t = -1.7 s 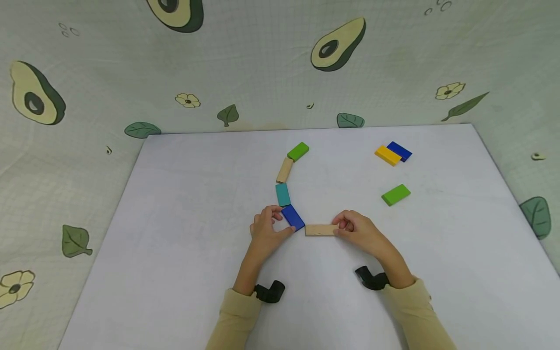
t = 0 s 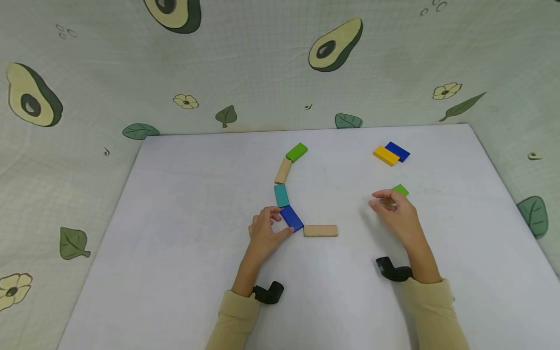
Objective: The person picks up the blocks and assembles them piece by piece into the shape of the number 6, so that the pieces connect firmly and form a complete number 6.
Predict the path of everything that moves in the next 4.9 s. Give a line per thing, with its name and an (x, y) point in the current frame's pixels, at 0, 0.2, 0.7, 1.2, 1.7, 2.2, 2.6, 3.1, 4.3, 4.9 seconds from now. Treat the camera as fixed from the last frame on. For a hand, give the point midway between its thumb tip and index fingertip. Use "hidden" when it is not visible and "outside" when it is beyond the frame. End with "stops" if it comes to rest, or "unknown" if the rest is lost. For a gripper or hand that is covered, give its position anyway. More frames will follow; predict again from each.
green block: (398, 191) (398, 191) (394, 194) (395, 194) (394, 195) (393, 193) (387, 195) (373, 200) (344, 214) (343, 214)
right hand: (377, 199) (390, 195) (407, 194) (405, 198) (405, 199) (405, 197) (398, 198) (383, 204) (354, 216) (354, 216)

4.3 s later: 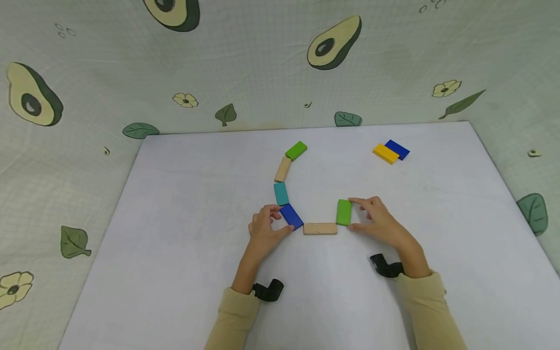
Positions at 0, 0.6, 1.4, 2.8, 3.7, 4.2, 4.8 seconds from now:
yellow block: (386, 154) (386, 154) (386, 154) (384, 154) (383, 152) (381, 154) (363, 162)
left hand: (288, 220) (288, 220) (287, 220) (276, 189) stops
right hand: (353, 214) (353, 214) (359, 208) (396, 156) (394, 156) (391, 158) (372, 167)

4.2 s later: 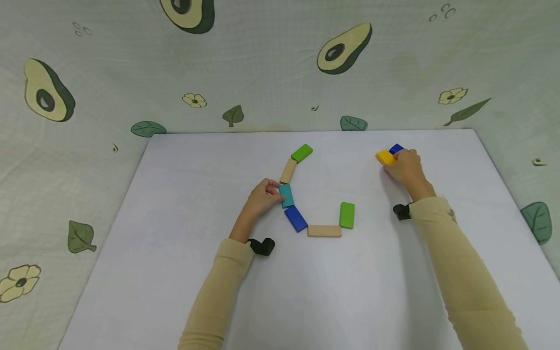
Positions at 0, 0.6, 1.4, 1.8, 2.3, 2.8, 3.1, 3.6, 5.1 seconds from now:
yellow block: (387, 158) (369, 166) (345, 181) (338, 185) (336, 190) stops
right hand: (396, 162) (377, 170) (353, 185) (345, 190) (345, 191) (345, 191) (345, 192) (345, 190) (399, 152)

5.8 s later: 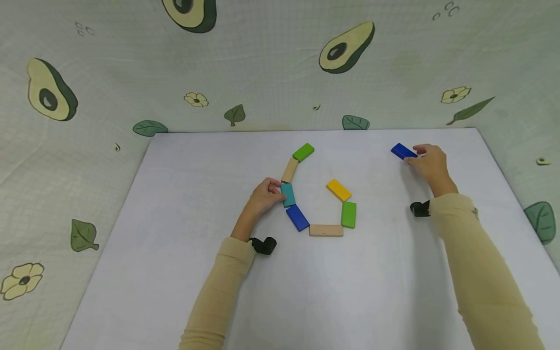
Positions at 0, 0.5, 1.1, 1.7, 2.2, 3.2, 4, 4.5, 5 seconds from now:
dark blue block: (404, 153) (404, 153) (400, 154) (383, 155) (359, 160) (318, 178) (307, 183) stops
right hand: (417, 152) (417, 157) (413, 158) (395, 159) (370, 163) (328, 179) (316, 183) (312, 183) (311, 182)

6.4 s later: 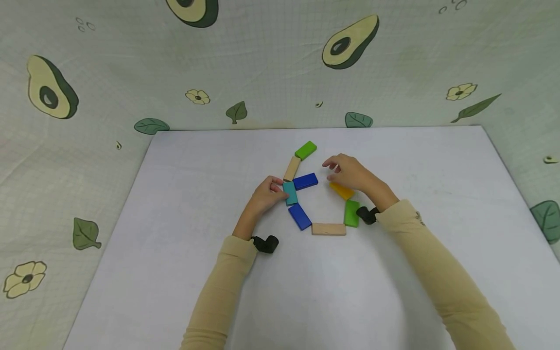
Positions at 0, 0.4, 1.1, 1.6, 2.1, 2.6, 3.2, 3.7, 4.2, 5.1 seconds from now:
yellow block: (342, 191) (341, 189) (340, 188) (336, 188) (333, 186) (329, 185) (329, 185) (327, 184) (327, 189) (327, 183)
right hand: (329, 172) (344, 182) (346, 188) (341, 188) unknown

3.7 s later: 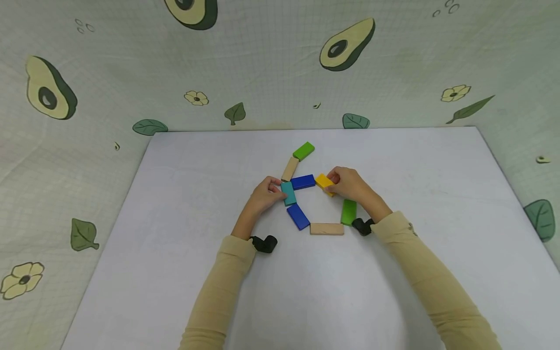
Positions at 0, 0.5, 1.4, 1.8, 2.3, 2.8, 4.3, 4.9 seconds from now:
green block: (348, 212) (348, 212) (348, 212) (348, 212) (348, 212) (348, 212) (346, 210) (336, 207)
left hand: (285, 190) (284, 191) (284, 189) (284, 188) (284, 188) (284, 188) (288, 201) (288, 202)
right hand: (331, 184) (330, 190) (330, 183) (331, 183) (331, 182) (332, 181) (353, 205) (344, 201)

